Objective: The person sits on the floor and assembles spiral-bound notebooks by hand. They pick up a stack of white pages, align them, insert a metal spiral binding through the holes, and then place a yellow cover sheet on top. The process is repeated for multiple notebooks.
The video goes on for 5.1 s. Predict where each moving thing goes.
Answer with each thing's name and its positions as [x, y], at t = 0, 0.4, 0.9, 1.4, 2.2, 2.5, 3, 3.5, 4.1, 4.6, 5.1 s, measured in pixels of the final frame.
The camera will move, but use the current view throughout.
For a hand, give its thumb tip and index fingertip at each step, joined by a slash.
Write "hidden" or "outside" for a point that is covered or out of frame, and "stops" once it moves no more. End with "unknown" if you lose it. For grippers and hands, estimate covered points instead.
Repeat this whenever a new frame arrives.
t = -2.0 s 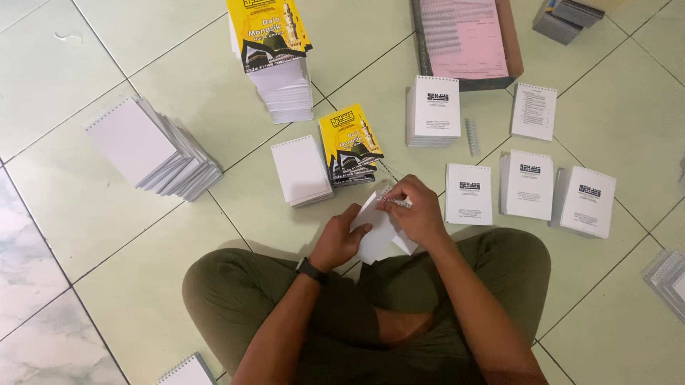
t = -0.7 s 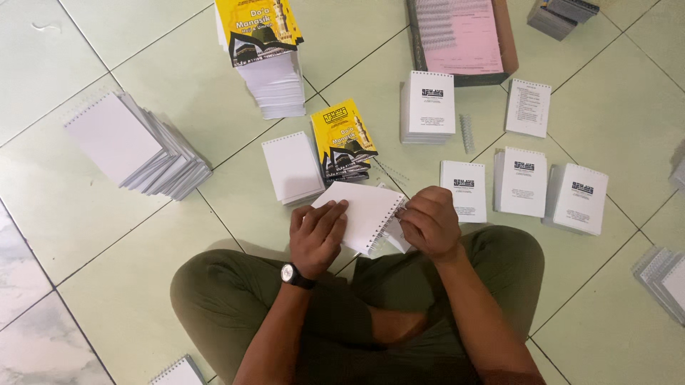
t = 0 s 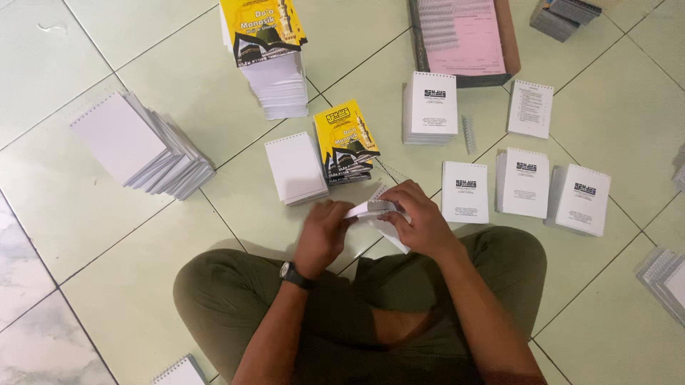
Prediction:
white spiral notebook: [370, 212] [369, 218] [369, 226] [368, 233] [364, 229] [362, 222] [363, 226] [367, 230] [367, 221] [363, 210] [199, 149]
metal spiral binding: [383, 205] [390, 200] [390, 203] [388, 207] [386, 204] [382, 198] [382, 199] [387, 202] [385, 195] [376, 183] [171, 112]
left hand: [348, 218]/[355, 212] [358, 223]/[359, 214] [359, 230]/[357, 223] [360, 232]/[357, 223] [362, 225]/[360, 219] [358, 218]/[353, 213] [358, 222]/[356, 218] [361, 226]/[360, 220] [361, 221]/[357, 213] [346, 213]/[343, 195] [166, 180]/[153, 185]
right hand: [382, 208]/[380, 199] [380, 210]/[387, 198] [384, 213]/[384, 207] [372, 210]/[376, 207] [386, 213]/[392, 210] [386, 209]/[391, 205] [379, 207]/[387, 202] [378, 207]/[381, 201] [379, 204]/[389, 195] [380, 198]/[385, 186] [203, 144]/[221, 124]

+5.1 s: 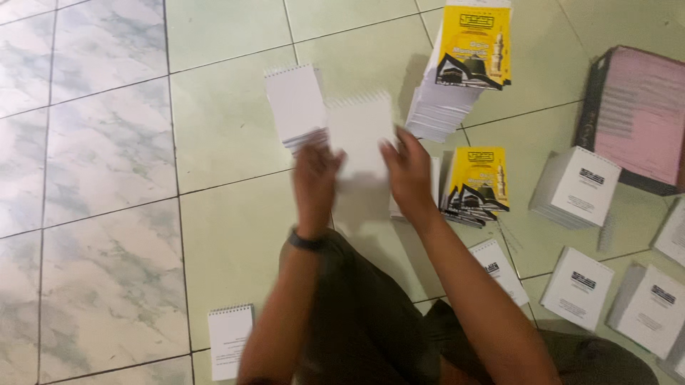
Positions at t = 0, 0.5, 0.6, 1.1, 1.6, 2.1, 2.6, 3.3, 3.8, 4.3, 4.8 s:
white spiral notebook: [361, 137] [287, 94] stops
stack of printed white pages: [578, 288] [578, 288] [578, 288] [578, 288] [567, 283] [568, 258] [593, 257] [594, 248] [481, 187] [428, 178] [425, 174]
yellow cover sheet: [478, 180] [478, 180] [478, 180] [478, 180] [478, 180] [478, 180] [478, 180] [478, 180] [478, 180] [480, 170] [487, 167]
metal spiral binding: [358, 98] [279, 67] stops
left hand: [339, 153]/[326, 153] [285, 124]/[280, 102] [285, 124]/[274, 105] [409, 188]/[416, 189] [406, 175]/[411, 177] [425, 179]/[411, 161] [561, 267]/[567, 221] [564, 251]/[563, 239] [477, 181]/[465, 163] [421, 168]/[421, 162] [420, 163]/[416, 159]
right hand: [382, 136]/[396, 124] [312, 116]/[316, 92] [324, 127]/[331, 102] [592, 286]/[610, 288] [556, 286]/[591, 296] [574, 282]/[582, 264] [564, 263]/[592, 253] [580, 263]/[591, 258] [501, 202]/[525, 198] [493, 190]/[495, 197] [503, 190]/[505, 194]

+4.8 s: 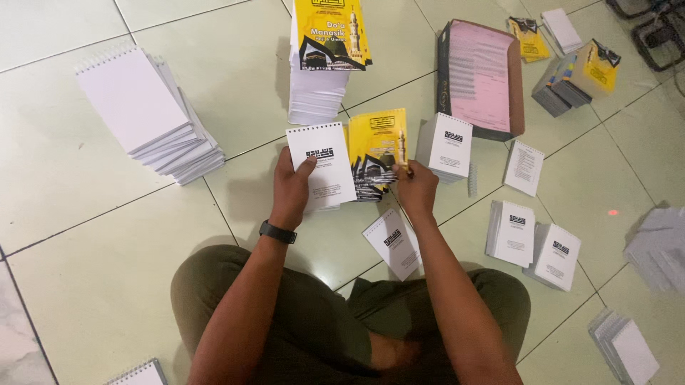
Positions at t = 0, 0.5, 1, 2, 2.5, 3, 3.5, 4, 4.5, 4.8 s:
stack of printed white pages: [322, 165] [323, 167] [271, 144] [267, 143] [265, 142] [265, 142] [263, 140] [227, 129] [329, 169] [358, 204]
yellow cover sheet: [379, 143] [396, 138] [279, 141] [271, 139] [270, 138] [268, 138] [267, 136] [229, 122] [302, 156] [329, 198]
blank white cover sheet: [319, 177] [319, 177] [319, 177] [317, 196] [316, 195] [316, 194] [315, 194] [301, 219] [345, 169] [364, 209]
left hand: [314, 154]/[310, 151] [316, 158]/[312, 153] [267, 131]/[261, 135] [259, 131]/[256, 133] [261, 131]/[252, 131] [258, 130]/[252, 134] [255, 129]/[251, 133] [214, 117]/[207, 115] [328, 158]/[318, 141] [350, 203]/[344, 194]
right hand: [397, 163]/[399, 166] [407, 160]/[406, 163] [337, 197]/[337, 202] [333, 209]/[332, 216] [333, 208]/[327, 215] [335, 213]/[331, 218] [337, 211]/[341, 208] [328, 237]/[324, 239] [364, 197]/[384, 180] [363, 224]/[373, 203]

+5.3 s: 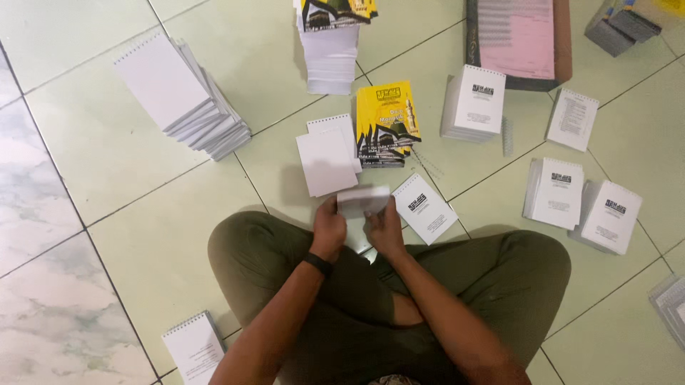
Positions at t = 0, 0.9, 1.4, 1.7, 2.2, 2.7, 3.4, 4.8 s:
stack of printed white pages: [363, 200] [362, 203] [359, 193] [359, 192] [379, 172] [395, 157] [410, 191] [407, 210]
blank white cover sheet: [363, 204] hidden hidden hidden [379, 174] [395, 157] [410, 191] [407, 210]
blank white cover sheet: [326, 163] [335, 150] [334, 144] stops
metal spiral binding: hidden hidden hidden hidden hidden hidden [430, 158] [431, 177]
left hand: [343, 213]/[350, 197] [320, 202]/[323, 168] [341, 200]/[340, 205] [342, 202]/[344, 202] [368, 171]/[359, 167] [395, 150]/[374, 134] [414, 180]/[411, 167] [407, 196]/[411, 187]
right hand: [369, 212]/[375, 200] [371, 214]/[377, 204] [374, 209]/[378, 185] [377, 207]/[378, 192] [385, 196]/[393, 192] [448, 165]/[446, 156] [425, 162]/[429, 155] [420, 180]/[422, 178]

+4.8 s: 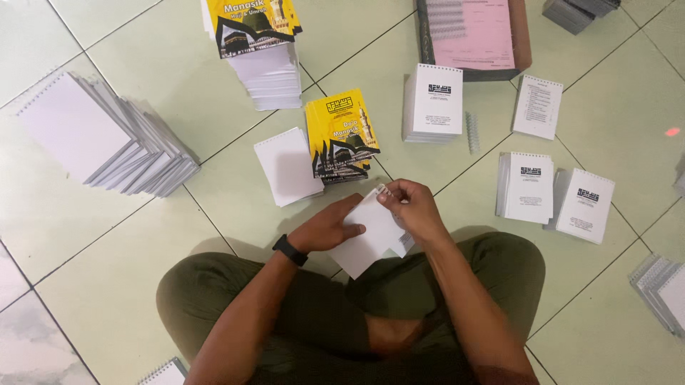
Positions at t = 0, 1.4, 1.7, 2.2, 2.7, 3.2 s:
metal spiral binding: [389, 195] [379, 192] [387, 191] [402, 199] stops
right hand: [377, 200]/[380, 197] [380, 203]/[381, 203] [383, 202]/[390, 184] [381, 198]/[386, 187] stops

